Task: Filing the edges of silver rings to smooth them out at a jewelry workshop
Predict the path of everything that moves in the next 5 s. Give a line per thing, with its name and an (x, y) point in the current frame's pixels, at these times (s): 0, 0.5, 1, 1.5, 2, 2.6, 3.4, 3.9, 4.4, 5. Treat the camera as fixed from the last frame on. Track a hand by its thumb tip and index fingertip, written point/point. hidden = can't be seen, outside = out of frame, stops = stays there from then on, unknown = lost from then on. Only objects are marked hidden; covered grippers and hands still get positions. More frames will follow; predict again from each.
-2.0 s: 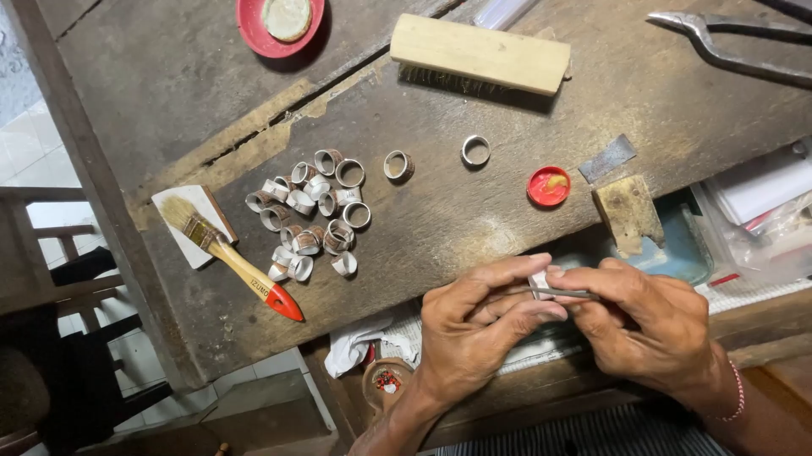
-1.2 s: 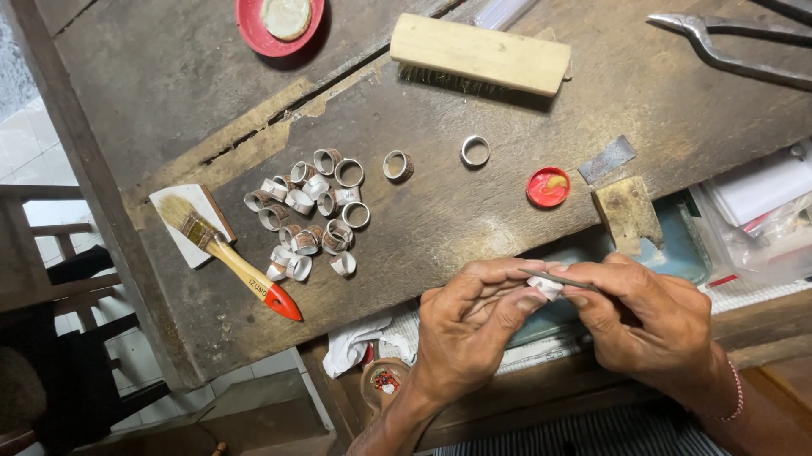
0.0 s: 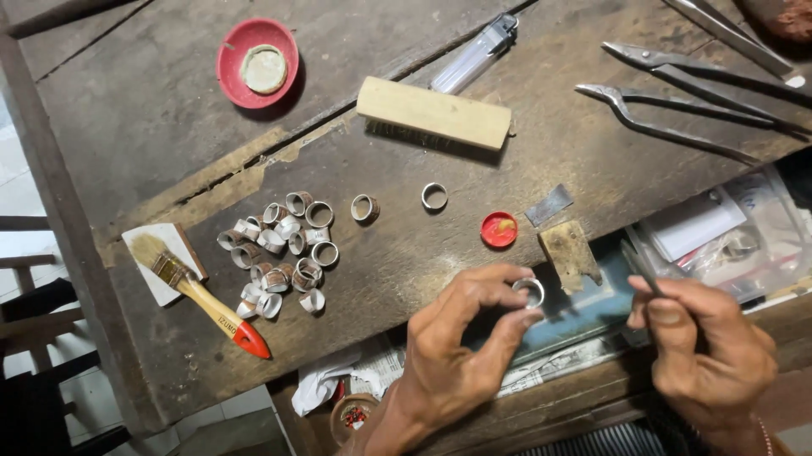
wide silver ring: (528, 294) (504, 261) (459, 287) (511, 268) (529, 258) (551, 229) (541, 229) (536, 227) (552, 224) (554, 222)
thin metal file: (642, 271) (581, 235) (486, 189) (435, 202) (541, 145) (620, 238) (609, 233) (610, 230) (607, 231) (596, 169)
red bottle cap: (499, 229) (499, 229) (499, 229) (472, 189) (569, 129) (566, 117) stops
left hand: (533, 315)/(524, 300) (517, 280)/(502, 274) (467, 313)/(454, 301) (518, 288)/(509, 278) (533, 279)/(529, 270) (555, 248)/(549, 199) (539, 256)/(538, 213) (535, 254)/(529, 211) (554, 239)/(562, 206) (558, 241)/(553, 174)
right hand: (659, 296)/(652, 282) (612, 253)/(599, 225) (524, 201)/(527, 188) (463, 207)/(480, 184) (567, 168)/(575, 97) (657, 271)/(648, 245) (642, 265)/(634, 237) (642, 260)/(634, 236) (640, 272)/(639, 241) (637, 213)/(623, 184)

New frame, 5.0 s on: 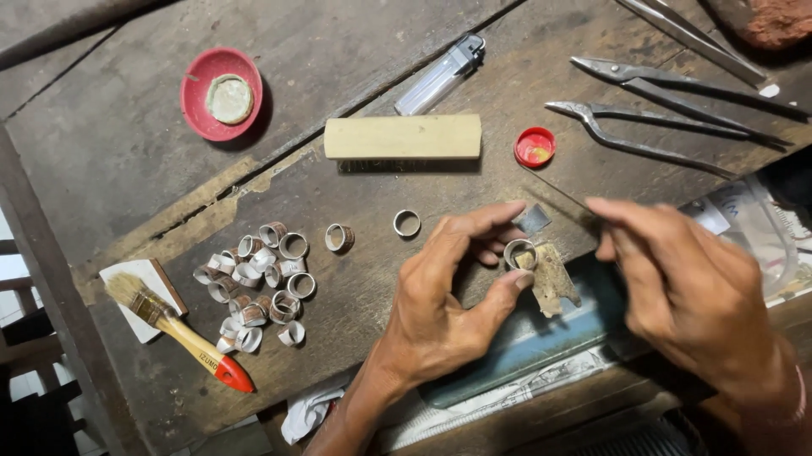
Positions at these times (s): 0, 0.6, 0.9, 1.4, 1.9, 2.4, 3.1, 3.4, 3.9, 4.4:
wide silver ring: (520, 256) (520, 263) (514, 265) (519, 258) (527, 256) (537, 254) (547, 254) (550, 251) stops
thin metal file: (565, 194) (555, 179) (581, 189) (627, 207) (578, 263) (570, 263) (575, 265) (569, 268) (556, 269) (563, 263)
small gray sandpaper piece: (532, 220) (552, 175) hidden hidden hidden hidden hidden hidden hidden hidden
left hand: (526, 275)/(516, 207) (524, 281)/(519, 224) (518, 281)/(519, 239) (516, 270)/(530, 240) (526, 271)/(527, 216) (536, 267)/(546, 225) (555, 269)/(555, 233) (552, 264)/(554, 228) (555, 268)/(554, 238) (555, 265)/(556, 236)
right hand: (608, 238)/(592, 210) (572, 195)/(581, 183) outside (672, 235)/(648, 200) (612, 299)/(612, 274) (598, 316)/(601, 278) (617, 323)/(603, 282) (615, 325)/(589, 285) (623, 324)/(581, 284) (624, 313)/(587, 276)

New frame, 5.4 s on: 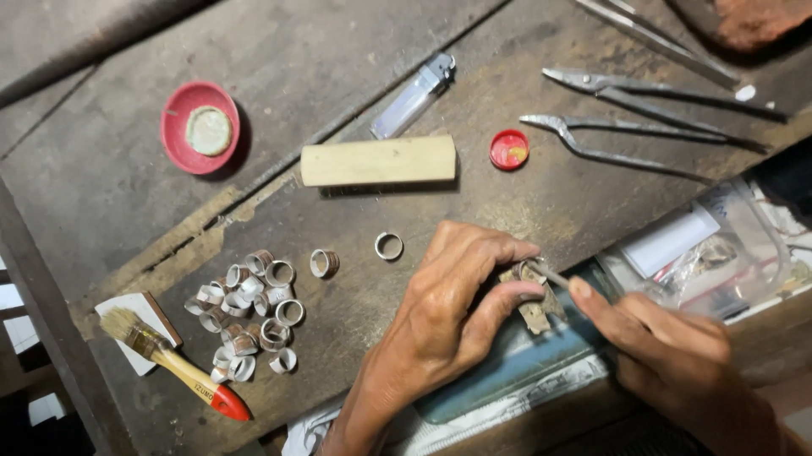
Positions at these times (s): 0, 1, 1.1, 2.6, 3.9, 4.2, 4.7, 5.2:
right hand: (629, 313)/(580, 284) (627, 329)/(583, 292) (627, 329)/(589, 293) (631, 326)/(576, 293) (612, 310)/(576, 278) (596, 314)/(574, 275) (612, 312)/(578, 277) (609, 319)/(573, 286)

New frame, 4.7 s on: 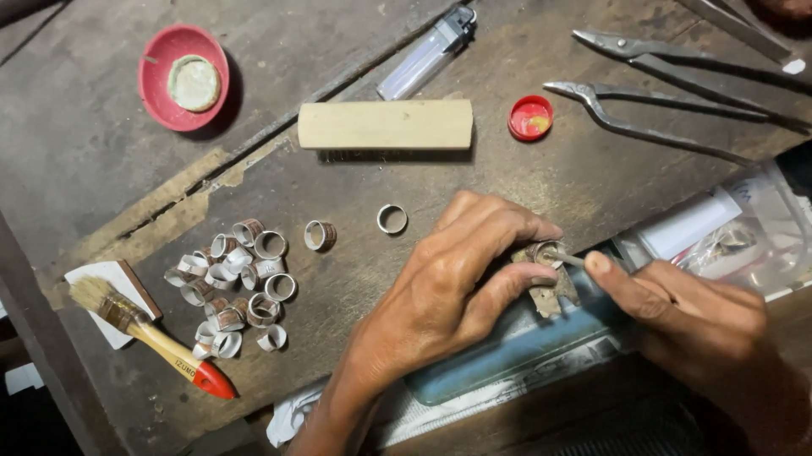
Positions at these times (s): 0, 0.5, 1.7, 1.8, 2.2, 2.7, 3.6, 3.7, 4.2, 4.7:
thin metal file: (570, 260) (569, 267) (564, 275) (562, 275) (553, 259) (562, 269) (566, 270) (558, 254) (565, 268) (565, 269)
right hand: (626, 300)/(595, 261) (623, 307)/(588, 271) (635, 315)/(585, 285) (630, 314)/(583, 282) (616, 314)/(579, 276) (621, 315)/(586, 275) (634, 319)/(588, 276) (618, 310)/(582, 264) (606, 317)/(584, 276) (615, 315)/(585, 272)

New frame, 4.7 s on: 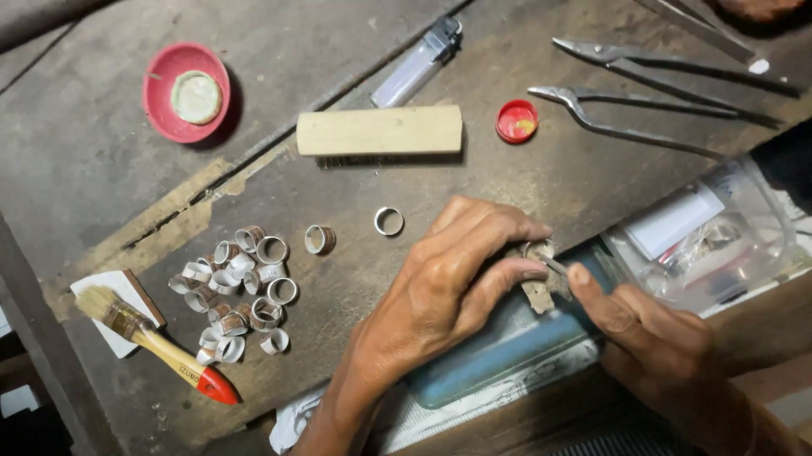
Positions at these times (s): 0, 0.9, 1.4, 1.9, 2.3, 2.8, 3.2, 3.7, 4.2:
wide silver ring: (537, 251) (537, 249) (532, 252) (550, 323) (529, 321) (527, 319) (530, 318) (531, 318) (509, 283)
thin metal file: (556, 266) (557, 267) (609, 272) (567, 310) (575, 281) (559, 298) (556, 303) (555, 305) (612, 266)
left hand: (541, 268)/(541, 234) (542, 268)/(541, 233) (542, 277)/(535, 236) (546, 359)/(540, 299) (527, 353)/(521, 303) (528, 353)/(523, 296) (535, 354)/(528, 299) (534, 354)/(527, 299) (521, 306)/(513, 264)
right hand: (606, 308)/(574, 267) (614, 308)/(574, 270) (615, 299)/(609, 262) (570, 330)/(565, 305) (570, 315)/(563, 295) (552, 325)/(551, 300) (555, 327)/(553, 300) (555, 328)/(552, 300) (624, 298)/(611, 259)

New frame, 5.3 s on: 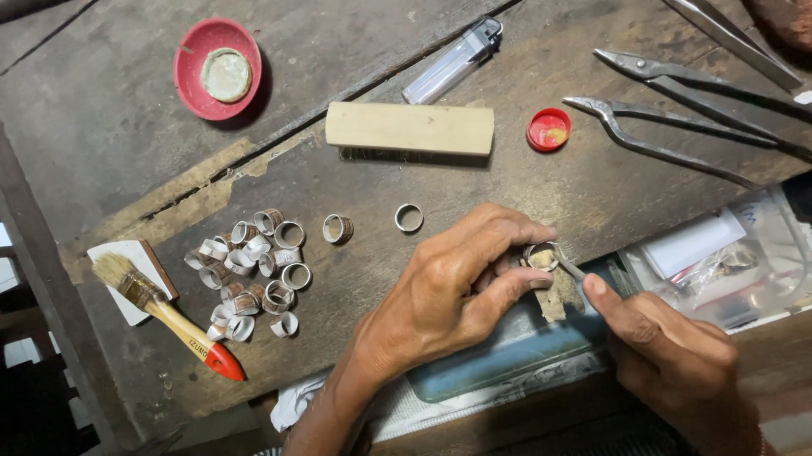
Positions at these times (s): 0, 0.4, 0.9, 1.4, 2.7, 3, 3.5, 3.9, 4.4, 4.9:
wide silver ring: (542, 258) (540, 260) (538, 265) (541, 261) (545, 253) (543, 258) (535, 255) (524, 259) (517, 262) (519, 266)
thin metal file: (572, 270) (567, 275) (564, 272) (568, 264) (570, 266) (570, 267) (556, 266) (557, 271) (556, 270) (571, 272)
left hand: (544, 277)/(550, 236) (545, 277)/(551, 241) (542, 280)/(549, 244) (546, 281)/(554, 247) (549, 269)/(553, 236) (556, 276)/(555, 237) (547, 273)/(542, 240) (537, 279)/(533, 241) (529, 283)/(532, 241) (528, 285)/(527, 248)
right hand: (627, 318)/(592, 286) (626, 315)/(588, 286) (633, 316)/(586, 282) (616, 311)/(589, 278) (640, 308)/(601, 280) (650, 311)/(600, 283) (627, 308)/(580, 277) (646, 316)/(586, 279) (657, 309)/(581, 278) (651, 304)/(599, 280)

